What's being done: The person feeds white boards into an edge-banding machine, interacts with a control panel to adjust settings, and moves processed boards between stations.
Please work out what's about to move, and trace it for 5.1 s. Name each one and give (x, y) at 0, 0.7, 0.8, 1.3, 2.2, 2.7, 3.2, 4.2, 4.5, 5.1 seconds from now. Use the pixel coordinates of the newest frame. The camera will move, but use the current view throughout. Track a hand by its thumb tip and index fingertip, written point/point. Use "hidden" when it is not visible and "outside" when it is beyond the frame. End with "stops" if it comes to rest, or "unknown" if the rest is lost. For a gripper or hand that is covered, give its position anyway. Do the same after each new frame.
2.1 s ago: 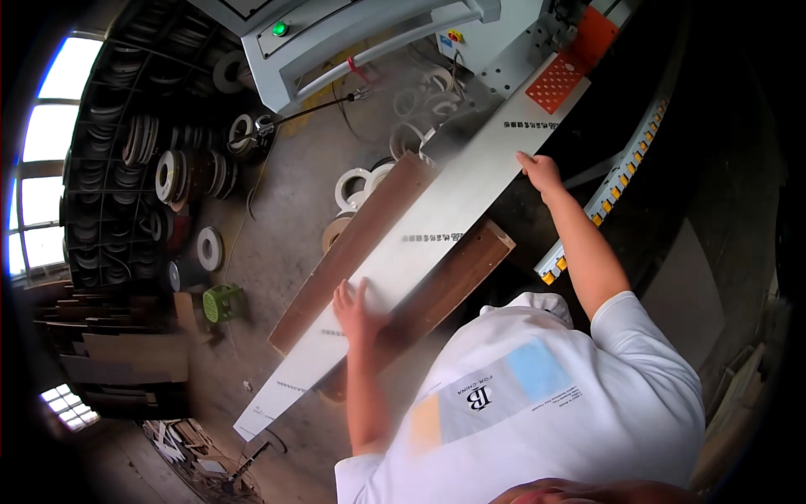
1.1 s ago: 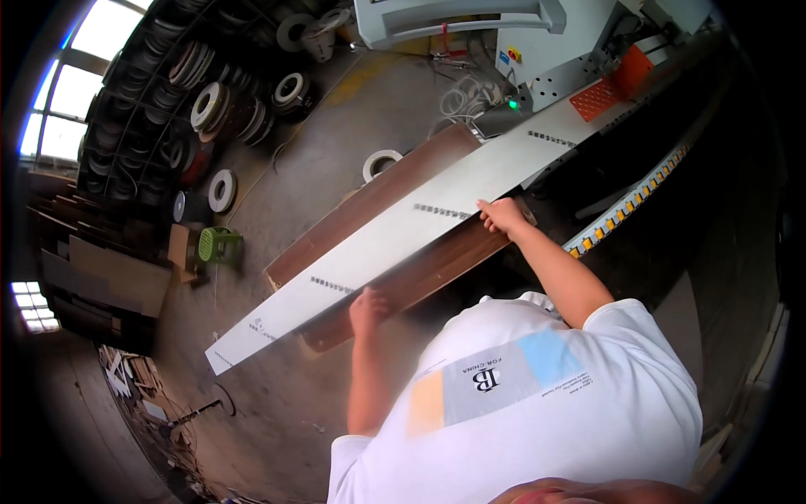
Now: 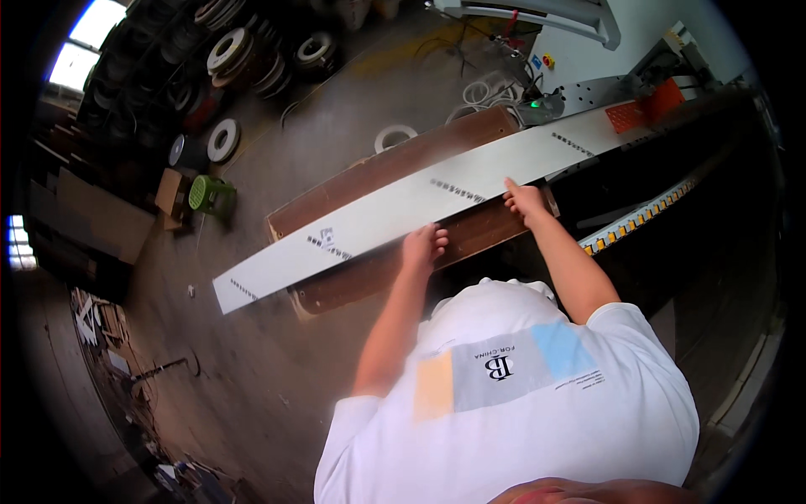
wide white board: (516, 161) (462, 181) (471, 178) (444, 190) (411, 200) (358, 223) (359, 234) (432, 202) (441, 199) hidden
left hand: (427, 225)/(433, 228) (380, 239)/(391, 245) (385, 236)/(397, 243) (306, 274)/(315, 276) (269, 286)/(277, 292) (256, 299)/(260, 309) (207, 89)/(201, 68) (321, 263)/(322, 260) (302, 306)/(302, 309) (304, 306)/(303, 307)
right hand: (504, 180)/(505, 198) (495, 185)/(498, 201) (502, 181)/(505, 197) (428, 215)/(432, 230) (394, 222)/(394, 247) (308, 263)/(314, 278) (321, 267)/(323, 282) (428, 225)/(430, 241) (450, 219)/(444, 231) (420, 320)/(418, 314)

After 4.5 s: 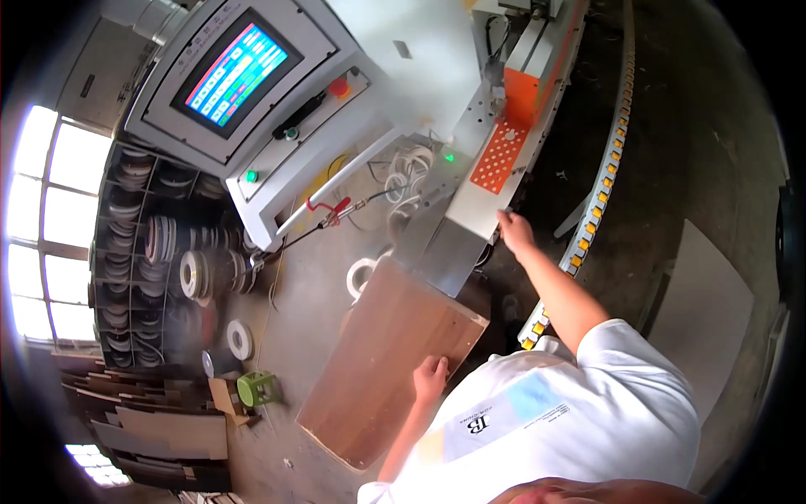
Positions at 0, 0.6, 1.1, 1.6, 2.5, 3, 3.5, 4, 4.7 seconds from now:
metal cart with pale panel top: (703, 312) (703, 312) (703, 312) (703, 312) (682, 394) (691, 387) (700, 396) (700, 392) (698, 414)
left hand: (443, 357)/(443, 362) (445, 354)/(443, 358) (455, 358)/(454, 358) (503, 417)/(504, 409) (534, 458)/(536, 449) (580, 481)/(583, 470) (602, 494)/(625, 490) (609, 494)/(630, 492) outside/(641, 503)
right hand: (494, 213)/(497, 226) (534, 285)/(528, 286) (551, 414)/(551, 414) (541, 466)/(543, 461) (617, 492)/(605, 493) (613, 475)/(602, 480) (591, 501)/(583, 496) outside outside

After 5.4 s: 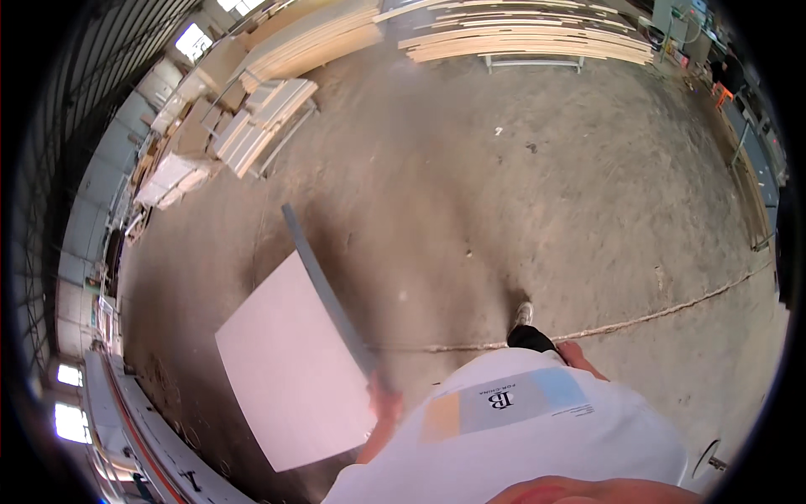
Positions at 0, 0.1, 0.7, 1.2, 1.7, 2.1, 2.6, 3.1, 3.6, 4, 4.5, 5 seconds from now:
bundle of narrow white boards: (422, 5) (422, 5) (422, 5) (422, 5) (422, 5) (422, 5) outside (488, 8) (507, 23) (515, 40) (523, 57) (528, 122)
left hand: (401, 390)/(375, 370) (398, 385)/(372, 365) (432, 243)/(429, 243) (491, 97)/(491, 97) (465, 66)/(465, 68) (460, 36)/(461, 37) (424, 14)/(423, 9) (436, 27)/(434, 24) (468, 56)/(461, 54) (503, 78)/(493, 77) (554, 115)/(538, 112) (556, 134)/(547, 140)
right hand: (555, 350)/(556, 350) (562, 325)/(562, 328) (555, 208)/(558, 213) (564, 161)/(564, 160) (543, 59)/(541, 63) (539, 63)/(536, 64) (524, 44)/(524, 48) (523, 39)/(524, 43) (522, 11)/(519, 19) (522, 12)/(523, 24) (497, 5)/(491, 17) (454, 61)/(452, 76)

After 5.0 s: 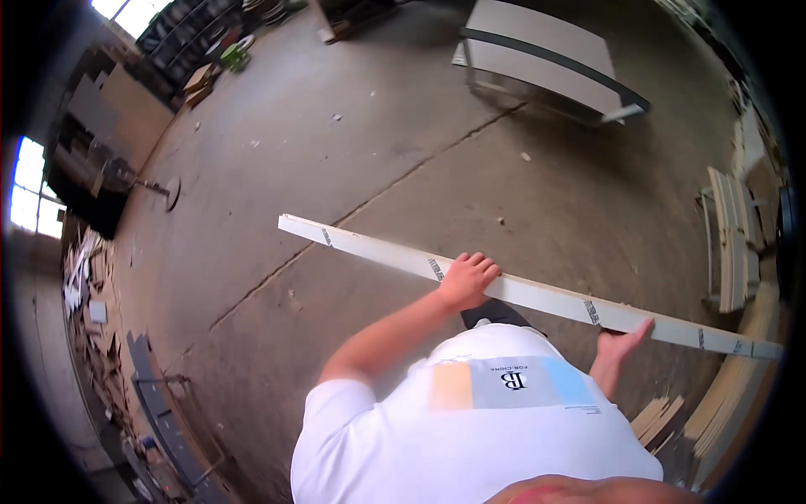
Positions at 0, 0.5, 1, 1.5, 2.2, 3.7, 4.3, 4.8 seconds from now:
bundle of narrow white boards: (529, 295) (429, 100) (360, 7) outside outside outside outside outside
left hand: (487, 299)/(496, 273) (384, 171)/(381, 149) (323, 89)/(318, 76) (329, 26)/(324, 17) outside outside outside outside
right hand: (650, 321)/(639, 306) (536, 84)/(520, 93) outside outside outside outside outside outside

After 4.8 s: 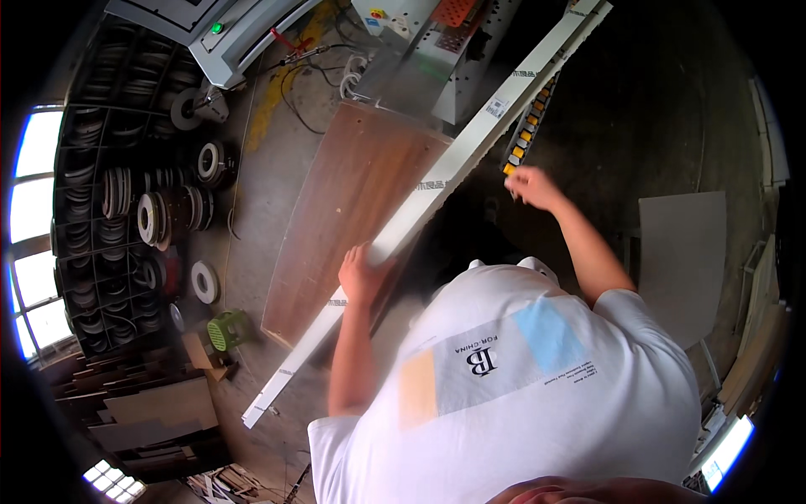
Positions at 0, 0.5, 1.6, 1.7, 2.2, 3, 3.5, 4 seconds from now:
bundle of narrow white boards: (435, 186) (431, 189) (429, 192) (430, 192) (430, 192) (427, 197) stops
right hand: (505, 182)/(513, 190) (483, 176)/(492, 186) (487, 149)/(490, 163) (479, 182)/(486, 192) (474, 181)/(479, 192) (458, 206)/(464, 217) (448, 222)/(456, 231) (444, 228)/(455, 239)

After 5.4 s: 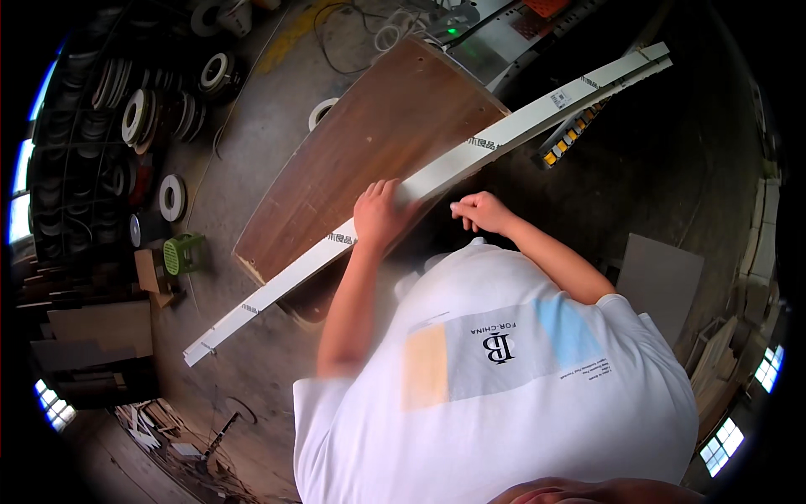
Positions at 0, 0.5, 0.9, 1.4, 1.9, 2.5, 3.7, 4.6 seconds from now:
bundle of narrow white boards: (458, 159) (457, 157) (456, 158) (456, 160) (456, 160) (455, 163) (435, 176) (438, 176)
left hand: (416, 202)/(398, 182) (416, 200)/(398, 181) (416, 201)/(398, 182) (417, 202)/(399, 183) (417, 202)/(398, 183) (402, 190)/(398, 184) stops
right hand: (453, 207)/(458, 219) (465, 186)/(464, 198) (462, 196)/(464, 209) (456, 203)/(457, 214) (453, 199)/(454, 209) (442, 195)/(441, 205) (414, 209)/(414, 220) (434, 204)/(433, 213)

